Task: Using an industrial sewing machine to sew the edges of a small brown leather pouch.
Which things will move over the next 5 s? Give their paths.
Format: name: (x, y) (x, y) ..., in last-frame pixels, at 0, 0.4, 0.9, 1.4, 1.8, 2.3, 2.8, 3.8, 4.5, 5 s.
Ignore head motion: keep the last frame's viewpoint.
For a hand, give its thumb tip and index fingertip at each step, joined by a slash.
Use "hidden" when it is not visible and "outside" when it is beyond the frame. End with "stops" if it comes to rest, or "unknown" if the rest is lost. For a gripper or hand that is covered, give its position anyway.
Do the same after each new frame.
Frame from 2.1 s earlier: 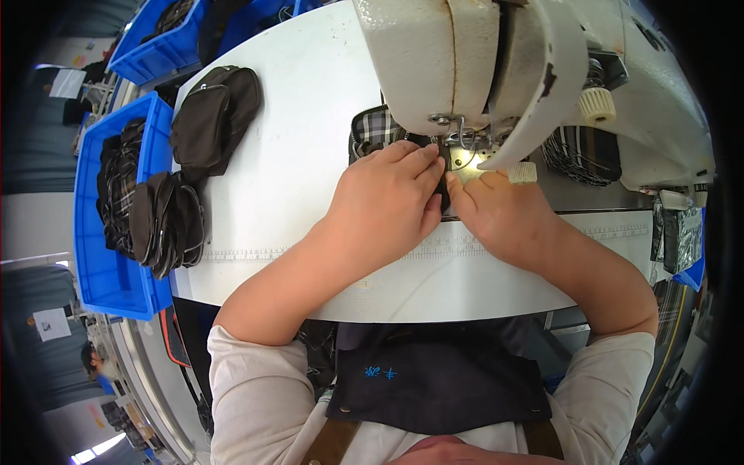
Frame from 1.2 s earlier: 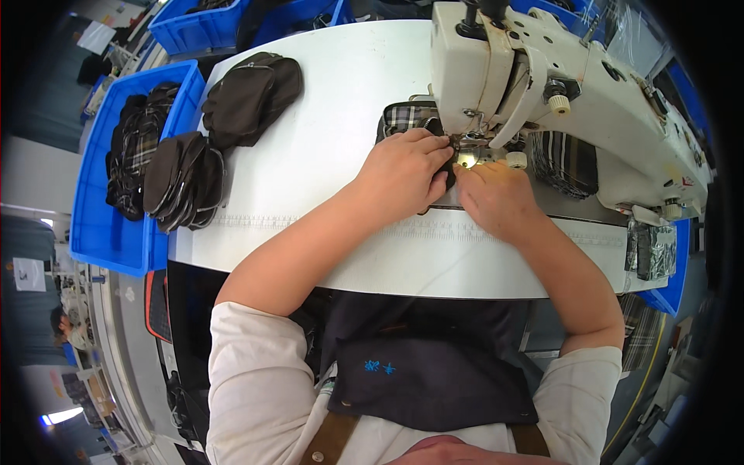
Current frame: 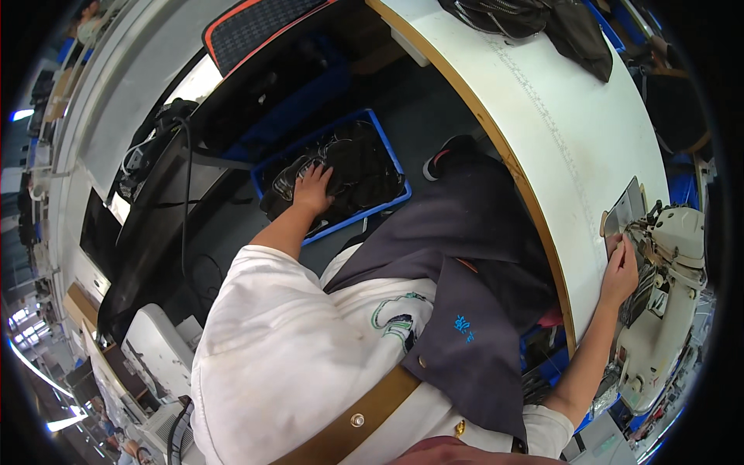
brown zippered pouch piece: (579, 31) (579, 31) (579, 31) (582, 27) (574, 23) (581, 173) (552, 172) (529, 252) (523, 262) (535, 278)
plaid fabric panel: (656, 305) (656, 305) (656, 305) (656, 305) (636, 294) (617, 293) (606, 265) (590, 229) stops
left hand: (330, 197)/(330, 172) (430, 80)/(435, 62) (561, 1)/outside (576, 32)/(576, 23) (555, 27)/(557, 20) (535, 182)/(557, 166) (578, 160)/(577, 145) (559, 202)/(574, 187) (558, 232)/(533, 226) (574, 249)/(547, 244)
right hand: (621, 246)/(625, 235) (619, 248)/(622, 237) (618, 246)/(620, 238) (627, 283)/(631, 279) (629, 282)/(631, 284) (581, 287)/(594, 278) (572, 259)/(588, 245) (561, 239)/(547, 241) (534, 251)/(529, 249) (550, 275)/(541, 268)

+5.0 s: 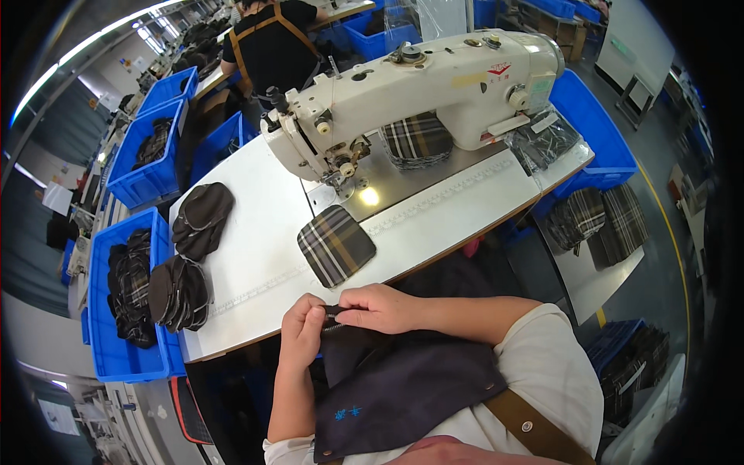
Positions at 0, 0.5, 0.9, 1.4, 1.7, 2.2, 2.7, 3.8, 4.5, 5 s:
brown zippered pouch piece: (346, 334) (351, 314) (329, 292) (316, 250) (324, 258) (325, 256) stops
plaid fabric panel: (336, 245) (336, 245) (336, 245) (342, 236) (360, 260) hidden hidden hidden hidden hidden
left hand: (319, 302)/(324, 319) (324, 285)/(331, 298) (303, 261)/(314, 267) (311, 212)/(318, 217) (329, 217)/(330, 215) (330, 222)/(326, 216) (327, 220)/(318, 214) (327, 217)/(318, 211) (328, 215)/(322, 209) (327, 209)/(322, 204)
right hand: (339, 325)/(347, 321) (355, 306)/(363, 304) (376, 249)/(371, 240) (361, 253)/(350, 235) (370, 251)/(368, 244) (360, 252)/(357, 246) (361, 250)/(353, 244) (362, 255)/(355, 246) (365, 250)/(363, 244) (370, 245)/(363, 238)

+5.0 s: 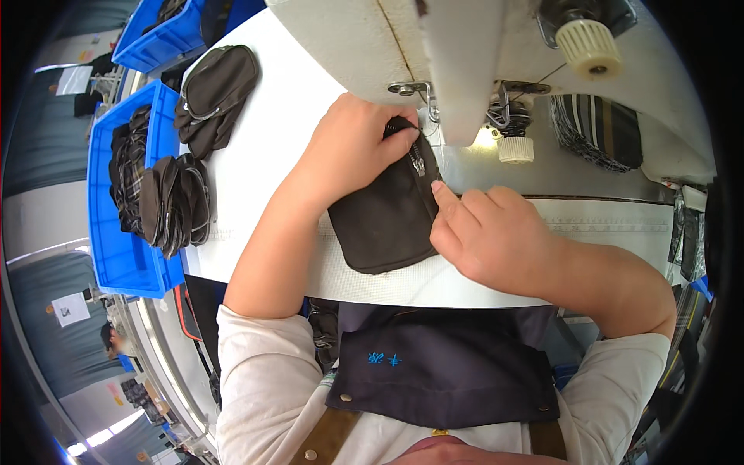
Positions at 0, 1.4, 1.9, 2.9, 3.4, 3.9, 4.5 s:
brown zippered pouch piece: (386, 207) (384, 134) (384, 131) (387, 120) (379, 104) (381, 99) (372, 102)
left hand: (412, 134)/(405, 118) (422, 177)/(437, 138) (428, 183)/(438, 145) (429, 172)/(436, 144) (424, 146)/(426, 119) (422, 131)/(410, 121) (428, 140)/(423, 113)
right hand: (460, 226)/(455, 216) (470, 190)/(464, 179) (468, 197)/(460, 168) (458, 212)/(449, 185) (452, 190)/(449, 151) (459, 158)/(462, 139) (443, 138)/(446, 132)

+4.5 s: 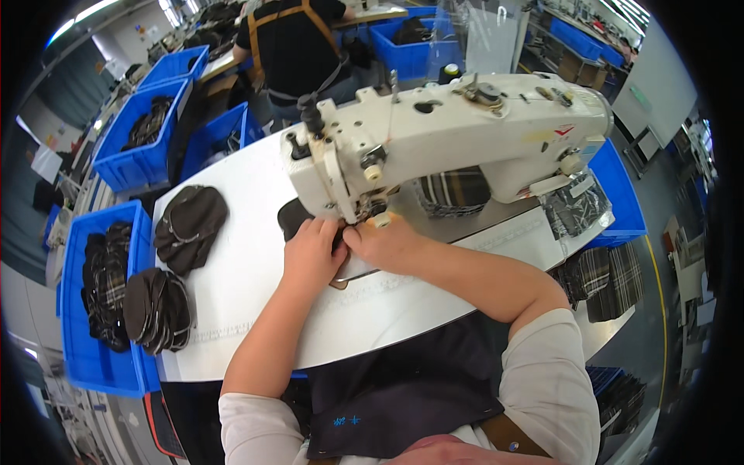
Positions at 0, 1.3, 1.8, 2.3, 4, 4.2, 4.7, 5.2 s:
right hand: (358, 241)/(358, 236) (354, 236)/(353, 227) (350, 243)/(350, 235) (367, 238)/(365, 235) (361, 273)/(362, 251) (363, 272)/(362, 250) (361, 269)/(359, 244) (380, 262)/(354, 246)

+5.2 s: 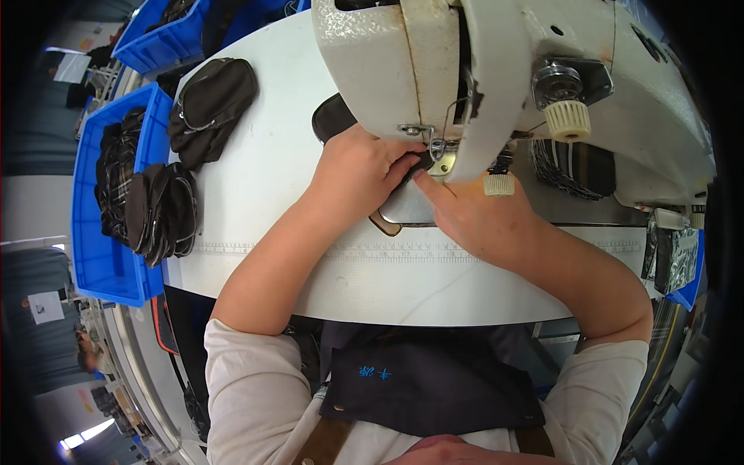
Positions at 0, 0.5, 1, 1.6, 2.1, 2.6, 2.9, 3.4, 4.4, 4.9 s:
brown zippered pouch piece: (363, 142) (365, 135) (361, 130) (355, 157) (354, 155) (358, 160) (363, 167) stops
left hand: (409, 160)/(414, 147) (411, 158)/(416, 146) (410, 155)/(414, 144) (409, 194)/(414, 163) (401, 196)/(420, 164) (416, 193)/(420, 165) (423, 196)/(425, 165) (410, 220)/(420, 170) (392, 211)/(424, 183) (396, 204)/(429, 177)
right hand: (449, 205)/(423, 173) (455, 201)/(426, 170) (473, 185)/(433, 163) (452, 198)/(435, 173) (451, 202)/(428, 182) (458, 199)/(442, 186) (461, 197)/(444, 185) (460, 214)/(441, 196) (462, 226)/(443, 205) (467, 221)/(447, 200)

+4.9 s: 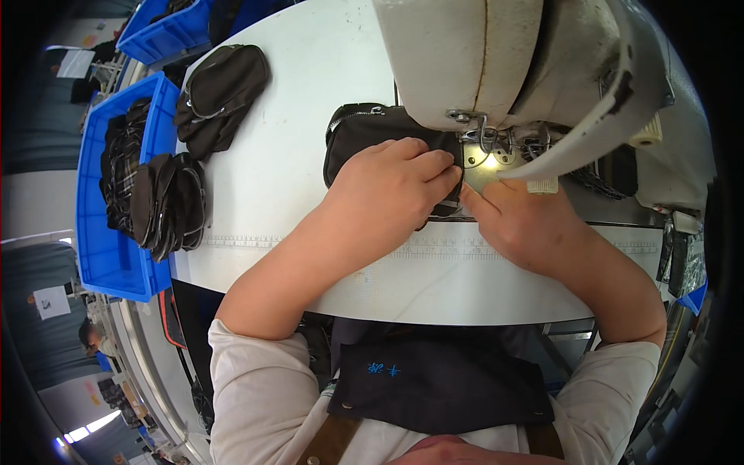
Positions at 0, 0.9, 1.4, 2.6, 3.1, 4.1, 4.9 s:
brown zippered pouch piece: (389, 158) (389, 138) (387, 129) (386, 119) (389, 117) (384, 116) (386, 125)
left hand: (418, 197)/(453, 170) (434, 182)/(446, 158) (433, 168)/(434, 145) (441, 141)/(430, 123) (438, 134)/(436, 130) (433, 143)/(440, 134) (431, 156)/(440, 145)
right hand: (490, 217)/(470, 195) (486, 209)/(464, 185) (482, 191)/(459, 167) (462, 150)/(472, 151) (465, 152)/(471, 148) (464, 187)/(465, 167) (462, 203)/(458, 179)

